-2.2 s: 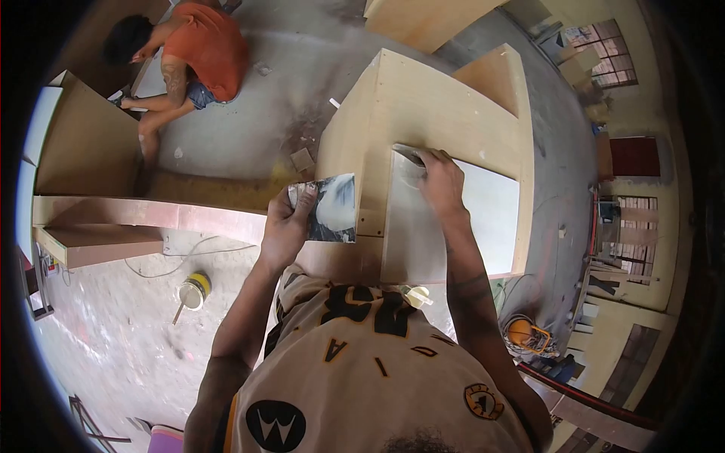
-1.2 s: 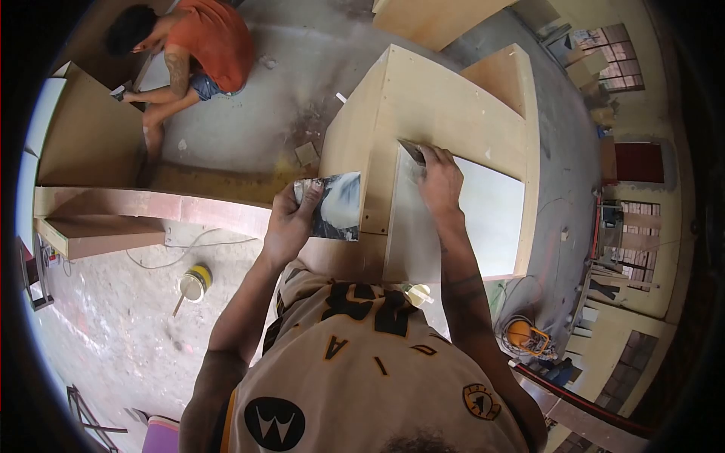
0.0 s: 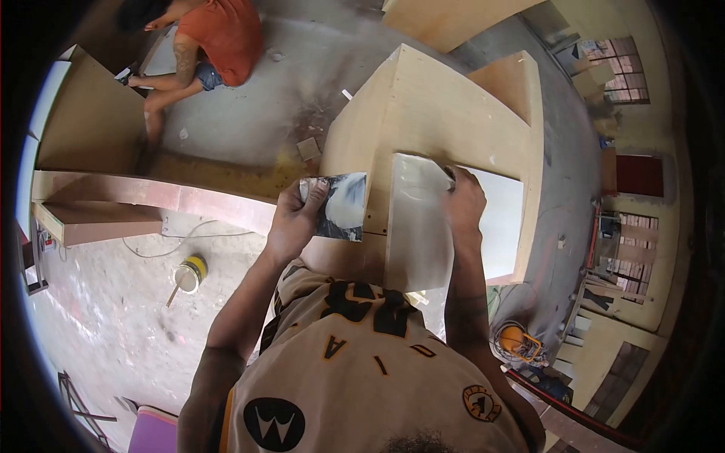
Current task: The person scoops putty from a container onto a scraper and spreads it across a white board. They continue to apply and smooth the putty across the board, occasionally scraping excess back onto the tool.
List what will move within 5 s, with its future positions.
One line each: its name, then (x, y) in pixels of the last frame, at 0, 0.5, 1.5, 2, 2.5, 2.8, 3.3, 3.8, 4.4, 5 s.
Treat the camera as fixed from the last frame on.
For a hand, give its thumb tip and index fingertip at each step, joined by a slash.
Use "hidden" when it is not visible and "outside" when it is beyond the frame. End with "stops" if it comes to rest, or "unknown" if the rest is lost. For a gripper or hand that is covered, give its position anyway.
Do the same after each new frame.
wide metal scraper loaded with putty: (336, 206) (336, 205) (330, 207) (333, 207) (339, 211) (336, 233) (348, 309) (356, 346) (389, 337) (425, 323)
dark metal putty scraper: (446, 173) (426, 163) (412, 165) (410, 166) (409, 182) (409, 197) (401, 244) (394, 295) (438, 366) (455, 299)
left hand: (322, 180)/(330, 194) (323, 181)/(330, 192) (317, 182)/(326, 189) (320, 182)/(326, 196) (325, 185)/(332, 198) (322, 212)/(330, 215) (332, 296)/(342, 295) (342, 338)/(351, 334) (382, 328)/(394, 323) (408, 340)/(421, 311)
right hand: (454, 188)/(450, 167) (435, 179)/(435, 160) (434, 183)/(423, 159) (430, 184)/(421, 159) (432, 193)/(418, 176) (433, 208)/(417, 192) (421, 254)/(412, 238) (413, 299)/(404, 289) (438, 368)/(437, 371) (459, 311)/(456, 299)

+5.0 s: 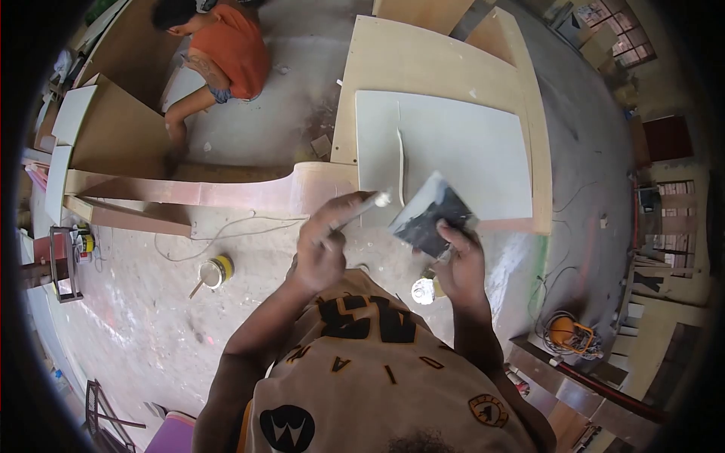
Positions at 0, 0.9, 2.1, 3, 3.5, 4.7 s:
wide metal scraper loaded with putty: (360, 211) (293, 115) (290, 111) (294, 114) (304, 165) (324, 223)
dark metal putty scraper: (433, 217) (406, 114) (410, 102) (406, 115) (402, 161) (438, 152)
left hand: (336, 228)/(355, 198) (286, 122)/(299, 111) (276, 116)/(289, 108) (279, 119)/(293, 111) (284, 168)/(303, 155) (301, 223)/(319, 216)
right hand: (441, 234)/(434, 218) (429, 126)/(412, 104) (434, 112)/(413, 92) (430, 123)/(409, 105) (427, 168)/(404, 151) (462, 168)/(444, 146)

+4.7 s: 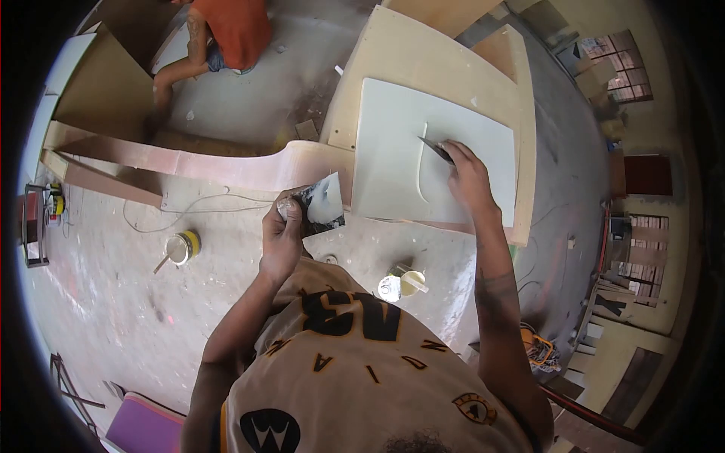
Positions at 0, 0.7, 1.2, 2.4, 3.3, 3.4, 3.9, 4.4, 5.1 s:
wide metal scraper loaded with putty: (317, 204) (307, 157) (305, 155) (305, 160) (311, 169) (312, 172) (338, 236) (344, 225) (331, 190)
dark metal putty scraper: (437, 149) (431, 104) (429, 101) (456, 110) (420, 113) (421, 123) (417, 184) (433, 237) (452, 111)
left hand: (294, 200)/(312, 196) (283, 149)/(302, 149) (280, 147)/(299, 146) (280, 153)/(298, 152) (287, 162)/(305, 162) (288, 166)/(306, 165) (312, 211)/(337, 213) (310, 211)/(338, 205) (291, 169)/(325, 169)
right hand: (457, 169)/(444, 145) (452, 119)/(440, 100) (449, 115)/(438, 96) (464, 124)/(463, 107) (442, 124)/(428, 111) (444, 133)/(427, 119) (442, 191)/(425, 178) (456, 240)/(440, 228) (464, 126)/(456, 106)

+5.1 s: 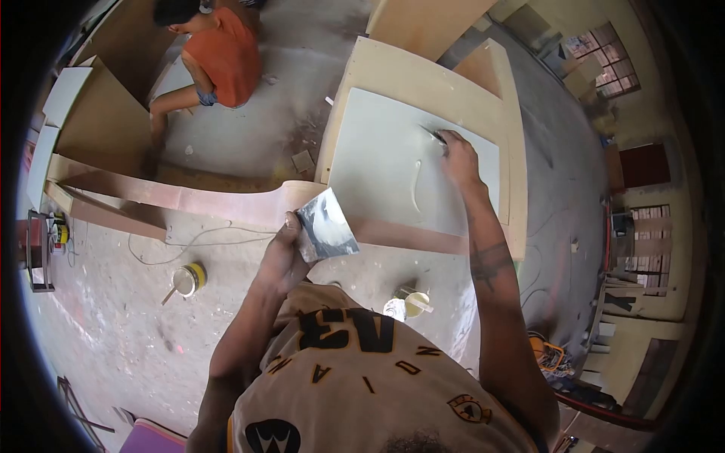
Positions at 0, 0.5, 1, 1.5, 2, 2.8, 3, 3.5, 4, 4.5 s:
wide metal scraper loaded with putty: (324, 226) (296, 202) (289, 170) (288, 173) (292, 177) (306, 253) (315, 278) (325, 288) (308, 192) (297, 161)
dark metal putty scraper: (436, 137) (435, 126) (438, 123) (437, 121) (432, 121) (416, 180) (412, 207) (448, 226) (452, 136) (466, 148)
left hand: (286, 210)/(318, 207) (261, 189)/(294, 188) (256, 156)/(283, 155) (258, 158)/(283, 155) (258, 160)/(287, 159) (271, 241)/(301, 235) (279, 266)/(308, 257) (289, 277)/(316, 267) (276, 182)/(303, 177) (269, 151)/(288, 146)
right hand: (450, 151)/(440, 132) (448, 140)/(440, 124) (451, 139)/(444, 118) (452, 136)/(444, 117) (448, 135)/(438, 119) (436, 188)/(421, 176) (433, 213)/(419, 201) (469, 235)/(455, 220) (464, 156)/(457, 134) (478, 165)/(467, 145)

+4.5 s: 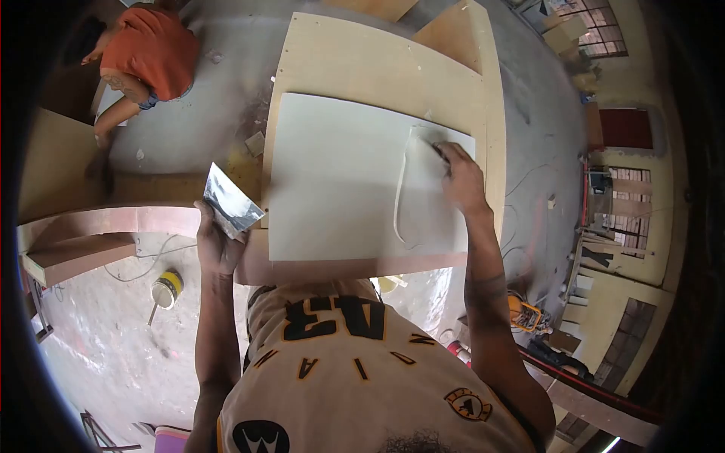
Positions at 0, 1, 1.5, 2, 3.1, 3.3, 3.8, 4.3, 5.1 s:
wide metal scraper loaded with putty: (231, 203) (232, 196) (232, 196) (232, 196) (232, 223) (249, 260) (312, 304) (385, 297) (292, 275)
dark metal putty scraper: (437, 151) (438, 135) (430, 140) (440, 129) (398, 213) (398, 239) (444, 255) (426, 310) (409, 99)
left hand: (197, 201)/(217, 186) (200, 202)/(218, 181) (199, 202)/(217, 181) (199, 202)/(216, 181) (198, 237)/(215, 211) (215, 275)/(228, 248) (279, 306)/(303, 291) (378, 287)/(392, 272) (255, 269)/(273, 251)
right hand: (451, 172)/(439, 146) (455, 156)/(444, 131) (450, 156)/(439, 130) (448, 143)/(445, 125) (423, 220)/(403, 207) (422, 243)/(401, 231) (458, 258)/(443, 246) (420, 327)/(415, 328) (422, 99)/(411, 79)

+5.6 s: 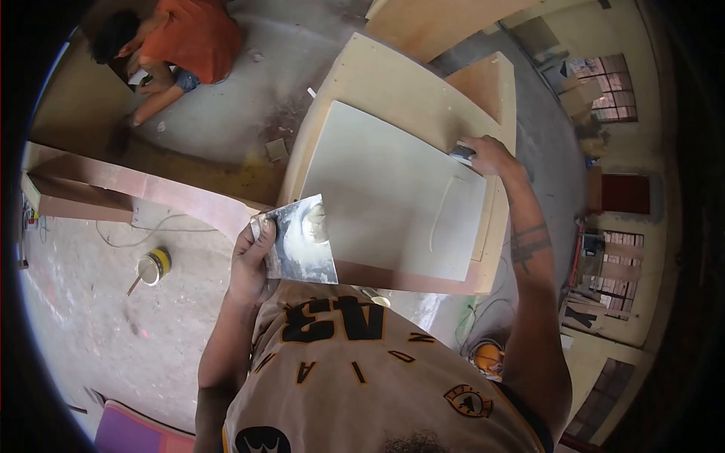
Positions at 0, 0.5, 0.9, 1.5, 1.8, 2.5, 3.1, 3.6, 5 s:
wide metal scraper loaded with putty: (298, 241) (343, 208) (415, 248) (344, 277) (318, 277) (330, 282) (331, 282) (333, 280) (376, 282)
dark metal putty scraper: (462, 153) (473, 202) (425, 251) (456, 182) (463, 183) (466, 172) (466, 172) (447, 176) (456, 255)
left hand: (266, 221)/(287, 213) (312, 210)/(332, 190) (409, 270)/(434, 247) (313, 272)/(331, 260) (287, 272)/(304, 254) (302, 274)/(317, 268) (305, 274)/(321, 265) (310, 270)/(324, 263) (362, 275)/(367, 257)
right hand: (476, 158)/(464, 140) (480, 208)/(475, 193) (415, 274)/(425, 257) (465, 199)/(462, 180) (474, 196)/(469, 179) (473, 180)/(469, 166) (472, 182)/(468, 166) (460, 188)/(452, 174) (470, 265)/(463, 250)

